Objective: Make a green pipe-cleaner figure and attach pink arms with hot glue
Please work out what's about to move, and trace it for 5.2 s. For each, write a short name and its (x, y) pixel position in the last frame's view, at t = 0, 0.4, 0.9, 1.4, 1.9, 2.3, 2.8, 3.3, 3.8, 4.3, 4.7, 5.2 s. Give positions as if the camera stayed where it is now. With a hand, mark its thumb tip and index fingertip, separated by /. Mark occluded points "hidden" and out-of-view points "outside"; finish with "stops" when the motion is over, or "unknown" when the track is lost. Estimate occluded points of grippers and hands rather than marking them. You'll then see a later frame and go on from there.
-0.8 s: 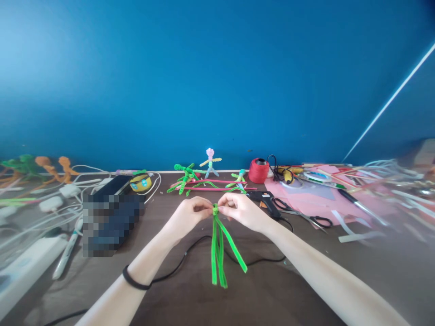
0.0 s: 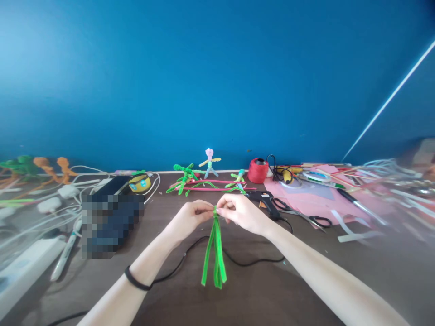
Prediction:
green pipe-cleaner figure with long light-green strand: (215, 233) (214, 236) (185, 200) (179, 195) (180, 196) (181, 196) (186, 197) (196, 204) (202, 207) (203, 211) (208, 212) (209, 212)
black hot glue gun: (265, 199) (265, 199) (265, 199) (263, 198) (265, 197) (268, 189) (258, 171) (255, 171) (251, 181) (239, 191) stops
left hand: (216, 214)/(218, 215) (216, 214)/(217, 214) (182, 192)/(182, 190) (173, 191)/(173, 188) (176, 193)/(176, 188) (177, 194)/(178, 190) (179, 192)/(180, 190) (191, 194)/(191, 192) (200, 197)/(197, 196) (206, 197)/(201, 198) stops
right hand: (218, 211)/(220, 214) (221, 203)/(224, 207) (263, 189)/(264, 193) (259, 204)/(266, 190) (274, 208)/(271, 194) (276, 200)/(274, 199) (255, 187)/(251, 173) (251, 189)/(245, 190) (240, 196)/(240, 196) (231, 207)/(236, 211) (230, 207)/(235, 209) (230, 207)/(242, 218)

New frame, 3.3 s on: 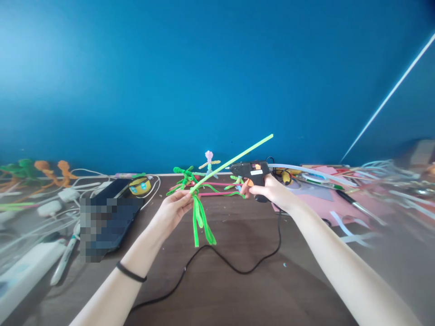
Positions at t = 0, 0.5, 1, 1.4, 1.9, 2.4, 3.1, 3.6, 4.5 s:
green pipe-cleaner figure with long light-green strand: (197, 206) (203, 209) (204, 213) (208, 214) (210, 214) (211, 214) (211, 214) (211, 214) (208, 212)
black hot glue gun: (254, 173) (250, 182) (239, 192) (238, 192) (237, 193) (237, 193) (238, 193) (238, 193) (233, 206)
left hand: (192, 196)/(192, 193) (201, 199)/(198, 198) (207, 199)/(201, 199) (207, 200)/(202, 202) (206, 200)/(202, 202) (206, 200)/(202, 203) (207, 201)/(203, 204) (207, 201)/(202, 204) (204, 198)/(199, 202)
right hand: (251, 191)/(245, 191) (241, 198)/(240, 198) (232, 208)/(236, 212) (230, 208)/(235, 211) (231, 208)/(242, 219) (233, 208)/(244, 216) (233, 208)/(245, 216) (232, 209)/(244, 215) (228, 204)/(232, 215)

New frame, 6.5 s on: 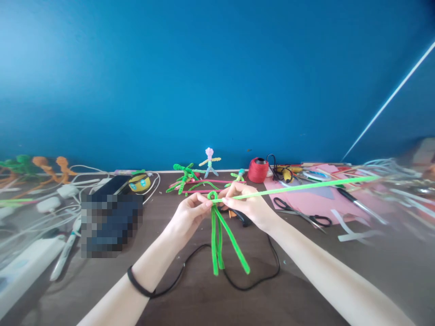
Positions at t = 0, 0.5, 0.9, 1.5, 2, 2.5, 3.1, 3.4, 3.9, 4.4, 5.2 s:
green pipe-cleaner figure with long light-green strand: (216, 217) (218, 219) (218, 219) (221, 216) (218, 220) (222, 215) (227, 215) (230, 214) (228, 218) stops
left hand: (214, 203)/(206, 207) (214, 204)/(207, 207) (214, 204)/(207, 205) (216, 203)/(210, 200) (217, 203)/(209, 201) (217, 202)/(211, 201) (222, 208)/(220, 201) (220, 209)/(221, 208) (221, 209)/(219, 210) stops

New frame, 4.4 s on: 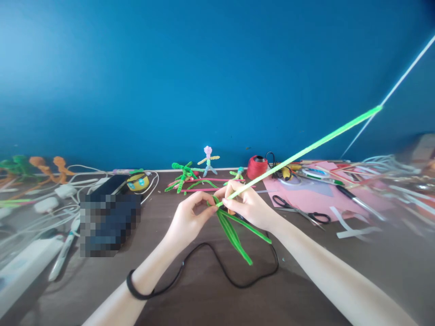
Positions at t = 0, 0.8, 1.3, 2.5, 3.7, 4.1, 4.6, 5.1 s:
green pipe-cleaner figure with long light-green strand: (224, 218) (225, 217) (223, 220) (216, 218) (211, 217) (212, 217) (210, 217) (208, 218)
left hand: (217, 207)/(214, 208) (219, 209)/(213, 208) (220, 208)/(209, 206) (214, 204)/(207, 201) (212, 200)/(208, 204) stops
right hand: (224, 202)/(231, 204) (224, 204)/(233, 206) (223, 203)/(230, 206) (219, 204)/(226, 205) (217, 202)/(224, 206) (218, 201)/(219, 201) (217, 200)/(220, 200) (216, 202)/(215, 200)

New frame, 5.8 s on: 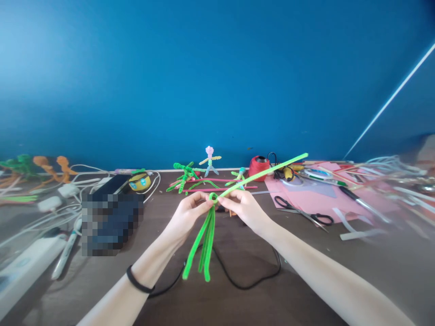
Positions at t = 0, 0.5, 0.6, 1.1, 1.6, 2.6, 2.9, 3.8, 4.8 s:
green pipe-cleaner figure with long light-green strand: (211, 217) (211, 219) (211, 219) (213, 220) (214, 222) (209, 223) (209, 221) (210, 223) (196, 205)
left hand: (213, 201)/(210, 204) (213, 202)/(208, 205) (213, 202)/(207, 205) (214, 202)/(208, 205) (215, 203)/(210, 205) (211, 206)/(211, 206) (212, 205)/(214, 204) (215, 205)/(209, 209) (195, 191)/(197, 189)
right hand: (218, 198)/(219, 206) (222, 200)/(217, 201) (222, 201)/(219, 203) (221, 202)/(222, 209) (222, 202)/(222, 208) (219, 208)/(222, 205) (219, 209)/(222, 206) (225, 207)/(222, 210) (236, 214)/(239, 200)

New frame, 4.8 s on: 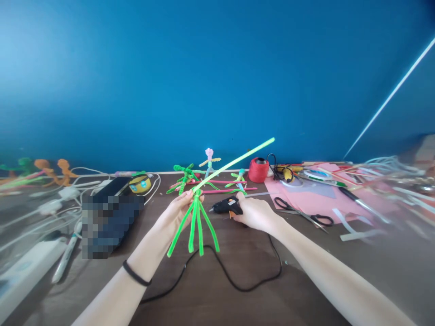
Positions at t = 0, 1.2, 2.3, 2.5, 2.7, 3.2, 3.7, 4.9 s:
black hot glue gun: (232, 206) (243, 179) (236, 190) stops
left hand: (195, 193)/(197, 191) (191, 207)/(192, 188) (201, 200)/(203, 192) (202, 193)/(204, 191) (202, 192)/(203, 192) (201, 203)/(201, 194) (200, 197)/(203, 190) (201, 213)/(200, 196)
right hand: (236, 215)/(238, 202) (236, 197)/(234, 191) (227, 203)/(234, 210) (226, 203)/(240, 213) (226, 203)/(239, 213) (226, 203)/(240, 211) (227, 203)/(237, 209) (229, 204)/(243, 210)

